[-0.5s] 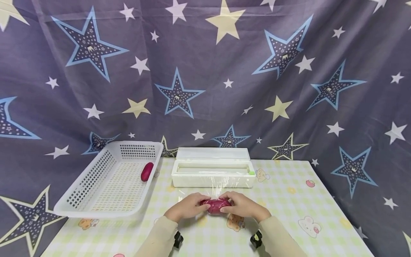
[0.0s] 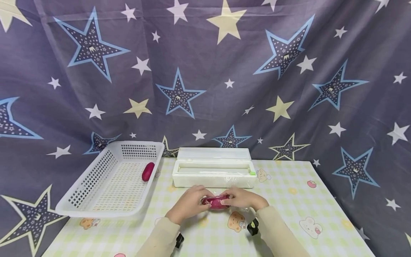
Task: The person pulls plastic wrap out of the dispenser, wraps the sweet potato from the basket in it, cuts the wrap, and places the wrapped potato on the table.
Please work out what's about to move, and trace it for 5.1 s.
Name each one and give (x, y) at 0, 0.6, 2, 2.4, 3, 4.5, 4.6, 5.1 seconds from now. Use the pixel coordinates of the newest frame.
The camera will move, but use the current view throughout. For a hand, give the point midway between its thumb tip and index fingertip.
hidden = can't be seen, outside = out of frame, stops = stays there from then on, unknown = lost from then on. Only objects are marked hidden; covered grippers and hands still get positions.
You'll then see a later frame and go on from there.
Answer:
purple sweet potato: (216, 203) (218, 198) (216, 192) stops
left hand: (207, 200) (211, 198) (200, 192) (180, 172) (174, 168) stops
right hand: (215, 199) (218, 194) (216, 190) (216, 191) (216, 191) (244, 174) stops

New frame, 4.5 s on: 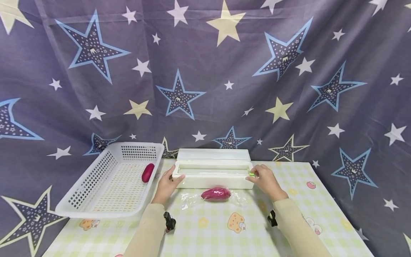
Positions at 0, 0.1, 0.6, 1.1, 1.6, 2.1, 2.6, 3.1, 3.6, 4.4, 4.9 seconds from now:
green slide cutter: (252, 174) (252, 174) (247, 174) (245, 174) (240, 173) (236, 173) (235, 174) (235, 174) (235, 173) (228, 173) (225, 173)
right hand: (243, 175) (243, 175) (240, 176) (240, 176) (237, 175) (236, 175) (232, 172) (229, 174) (228, 175) (224, 173) (223, 173)

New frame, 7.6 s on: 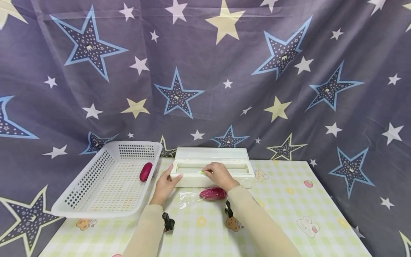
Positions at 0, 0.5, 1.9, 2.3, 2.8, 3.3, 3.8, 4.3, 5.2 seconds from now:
purple sweet potato: (214, 193) (214, 193) (214, 193) (214, 193) (214, 193) (214, 193) (214, 193) (215, 195) (216, 207)
clear plastic wrap sheet: (202, 197) (202, 197) (202, 197) (202, 197) (202, 197) (202, 197) (202, 197) (216, 196) (215, 201)
green slide cutter: (202, 172) (196, 172) (179, 171) (174, 171) stops
left hand: (172, 169) (172, 168) (171, 170) (171, 171) (172, 169) (174, 167) (193, 182) (203, 194) (204, 207)
right hand: (198, 171) (192, 171) (174, 172) (171, 171) (176, 169) (192, 170) (205, 181) (215, 192) (216, 206)

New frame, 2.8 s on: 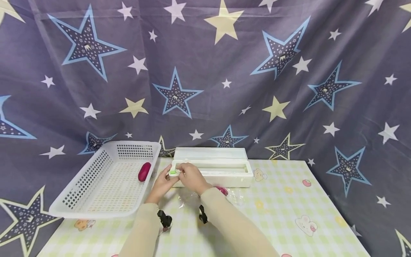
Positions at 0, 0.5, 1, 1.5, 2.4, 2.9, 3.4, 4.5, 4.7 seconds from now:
purple sweet potato: (222, 191) (222, 191) (222, 191) (215, 194) (215, 206) (217, 213) (217, 210) (217, 203) (217, 202)
clear plastic wrap sheet: (231, 196) (231, 196) (231, 196) (213, 194) (213, 200) (215, 207) (215, 205) (215, 201) (217, 201)
left hand: (170, 169) (173, 167) (192, 181) (202, 193) (203, 207) (204, 212) (202, 206) (208, 200) (207, 199)
right hand: (175, 169) (191, 170) (204, 181) (214, 191) (215, 206) (217, 211) (216, 204) (221, 197) (224, 195)

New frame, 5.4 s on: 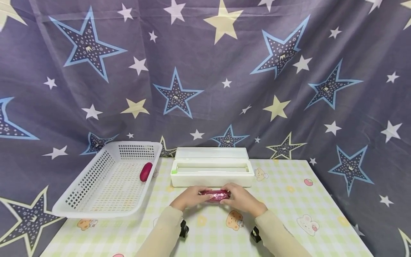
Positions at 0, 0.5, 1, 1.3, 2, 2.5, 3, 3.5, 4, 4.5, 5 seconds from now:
purple sweet potato: (215, 196) (216, 198) (215, 199) (218, 201) (218, 204) stops
clear plastic wrap sheet: (215, 196) (216, 199) (219, 203) (221, 206) (221, 215) (220, 214) (220, 209) (218, 205) stops
left hand: (207, 192) (204, 190) (203, 190) (210, 197) (214, 199) (214, 198) (213, 201) (215, 203) (215, 203) (215, 197) (211, 196)
right hand: (216, 195) (214, 197) (216, 200) (218, 202) (222, 209) (218, 213) (220, 211) (220, 212) (219, 207) (217, 204) (217, 200)

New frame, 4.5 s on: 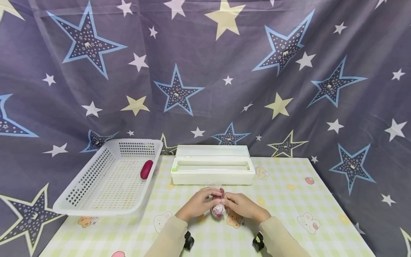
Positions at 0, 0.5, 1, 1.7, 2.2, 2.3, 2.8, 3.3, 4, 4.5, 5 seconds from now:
right hand: (218, 202) (217, 199) (215, 196) (213, 197) (214, 192) (214, 191) (212, 194) (212, 197) (213, 201) (213, 201) (213, 198)

